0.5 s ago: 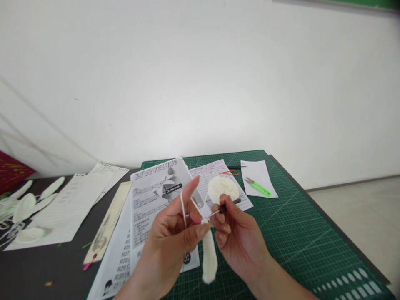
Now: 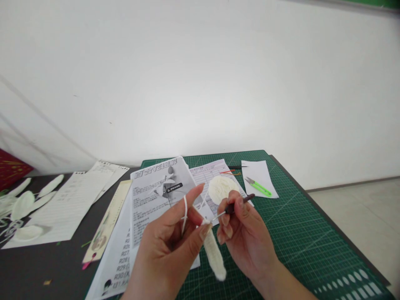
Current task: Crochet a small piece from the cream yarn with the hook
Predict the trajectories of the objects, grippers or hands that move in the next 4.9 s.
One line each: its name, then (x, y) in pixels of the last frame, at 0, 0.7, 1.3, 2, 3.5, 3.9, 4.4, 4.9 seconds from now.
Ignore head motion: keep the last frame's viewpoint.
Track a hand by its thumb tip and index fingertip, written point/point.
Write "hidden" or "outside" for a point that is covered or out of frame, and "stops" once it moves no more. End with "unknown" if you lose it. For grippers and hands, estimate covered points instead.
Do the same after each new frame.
dark-handled crochet hook: (233, 207) (228, 208) (230, 211) (245, 213) (242, 251) (240, 241) (246, 224) (244, 219)
cream crocheted piece: (213, 252) (199, 266) (199, 271) (206, 254) (204, 236) (202, 240) stops
left hand: (211, 220)/(201, 188) (210, 225)/(209, 202) (207, 229)/(194, 183) (203, 222)/(197, 187) (195, 216)/(199, 183) (197, 210)/(194, 179) stops
right hand: (237, 199)/(232, 202) (231, 198)/(226, 201) (235, 199)/(231, 207) (245, 205)/(243, 211) (224, 244)/(216, 240) (220, 234)/(211, 235) (235, 222)/(233, 221) (238, 219)/(236, 220)

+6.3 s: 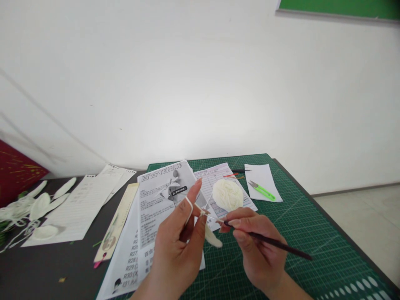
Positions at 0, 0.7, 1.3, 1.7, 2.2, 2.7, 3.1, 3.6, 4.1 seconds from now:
dark-handled crochet hook: (252, 234) (250, 214) (235, 208) (230, 211) (249, 212) (258, 219) (261, 219) (258, 244) (257, 226)
cream crocheted piece: (210, 235) (210, 245) (217, 245) (219, 250) (217, 254) (217, 252) (216, 250) (213, 244) (213, 244)
left hand: (205, 216)/(199, 182) (212, 216)/(202, 182) (219, 218)/(204, 185) (220, 221)/(206, 186) (220, 225)/(207, 185) (219, 223)/(207, 186) (217, 220)/(206, 186) (212, 216)/(201, 183) (213, 215)/(201, 183)
right hand: (236, 235)/(235, 230) (242, 204)/(242, 218) (233, 201)/(234, 207) (232, 205)/(229, 207) (251, 205)/(245, 215) (255, 216)/(248, 218) (254, 220)/(248, 221) (235, 245)/(235, 237) (247, 224)/(242, 224)

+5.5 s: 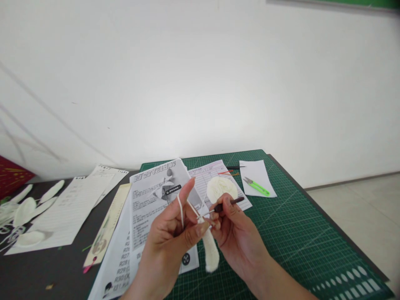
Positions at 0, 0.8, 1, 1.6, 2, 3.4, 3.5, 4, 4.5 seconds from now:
dark-handled crochet hook: (224, 206) (221, 211) (221, 212) (245, 216) (251, 220) (252, 226) stops
cream crocheted piece: (210, 247) (211, 256) (212, 260) (210, 257) (209, 255) (211, 246) stops
left hand: (207, 218)/(193, 182) (210, 226)/(195, 184) (210, 228)/(196, 185) (209, 224)/(195, 186) (206, 222)/(193, 187) (210, 224)/(198, 192) (209, 225)/(199, 191) (203, 227)/(198, 190) (202, 225)/(199, 189)
right hand: (226, 199)/(222, 203) (223, 203)/(220, 205) (224, 202)/(220, 204) (248, 213)/(241, 218) (251, 222)/(241, 223) (250, 227)/(243, 227) (248, 227)/(241, 227) (250, 229)/(241, 227) (249, 231)/(240, 228)

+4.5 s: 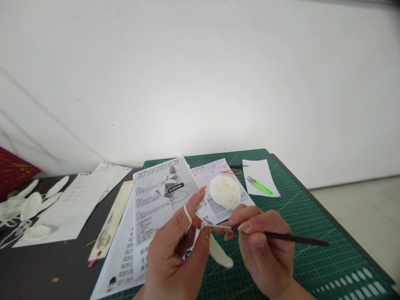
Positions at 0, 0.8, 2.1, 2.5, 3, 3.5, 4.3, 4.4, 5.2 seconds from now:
dark-handled crochet hook: (260, 233) (265, 241) (249, 259) (248, 224) (236, 259) (249, 220) (254, 223) (255, 225) (255, 251)
cream crocheted piece: (217, 250) (216, 241) (209, 227) (208, 237) (210, 240) (207, 242) (208, 243) (209, 241) (209, 234)
left hand: (206, 227)/(204, 190) (205, 227)/(212, 193) (199, 219)/(210, 187) (201, 216)/(202, 183) (200, 215)/(207, 183) (201, 214)/(199, 181) (203, 217)/(204, 185) (202, 219)/(206, 187) (199, 215)/(208, 185)
right hand: (257, 237)/(248, 234) (251, 241)/(242, 235) (223, 244)/(216, 240) (233, 220)/(230, 218) (218, 245)/(211, 240) (241, 219)/(238, 217) (243, 221)/(240, 219) (242, 223)/(240, 221) (227, 236)/(225, 232)

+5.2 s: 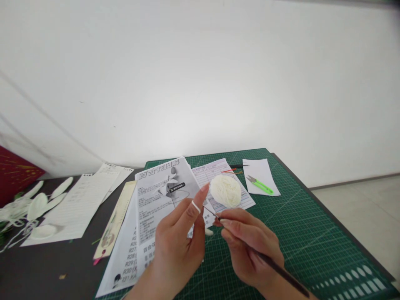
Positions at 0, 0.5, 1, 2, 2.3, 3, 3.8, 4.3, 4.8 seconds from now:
dark-handled crochet hook: (251, 247) (249, 215) (247, 246) (238, 219) (223, 251) (233, 208) (230, 202) (229, 203) (222, 202)
cream crocheted piece: (208, 232) (207, 235) (207, 227) (201, 220) (198, 222) (203, 220) (205, 221) (205, 226) (207, 232)
left hand: (199, 214)/(206, 185) (200, 210)/(196, 179) (198, 210)/(197, 180) (194, 202)/(183, 176) (191, 204)/(185, 177) (195, 203)/(180, 177) (199, 205)/(184, 176) (200, 207)/(184, 177) (204, 211)/(187, 175)
right hand: (225, 234)/(223, 230) (232, 212)/(230, 213) (225, 234)/(218, 231) (219, 218)/(218, 218) (213, 250)/(199, 241) (221, 207)/(223, 205) (224, 202)/(225, 203) (225, 203)/(224, 203) (221, 199)/(220, 203)

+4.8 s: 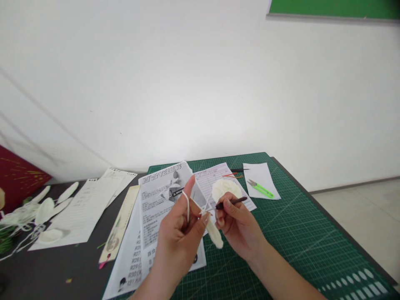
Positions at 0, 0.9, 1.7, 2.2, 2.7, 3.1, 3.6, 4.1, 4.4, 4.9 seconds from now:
dark-handled crochet hook: (226, 204) (230, 202) (231, 196) (233, 195) (234, 198) (237, 203) (239, 203) (242, 204) (241, 204) (238, 205)
cream crocheted piece: (213, 232) (211, 227) (221, 212) (217, 207) (210, 211) (208, 207) (216, 212) (210, 215) (208, 218) (203, 214)
left hand: (210, 211)/(193, 178) (214, 211)/(203, 183) (199, 194)/(207, 190) (203, 194)/(211, 188) (208, 200)/(212, 190) (209, 200)/(210, 188) (213, 204)/(207, 183) (212, 202)/(206, 183) (213, 203)/(202, 179) (206, 199)/(194, 176)
right hand: (225, 200)/(224, 205) (223, 205)/(223, 199) (229, 190)/(223, 193) (229, 190)/(224, 193) (221, 202)/(215, 195) (215, 199)/(210, 197) (216, 199)/(215, 200) (221, 196)/(219, 198) (221, 196)/(222, 190) (219, 201)/(223, 204)

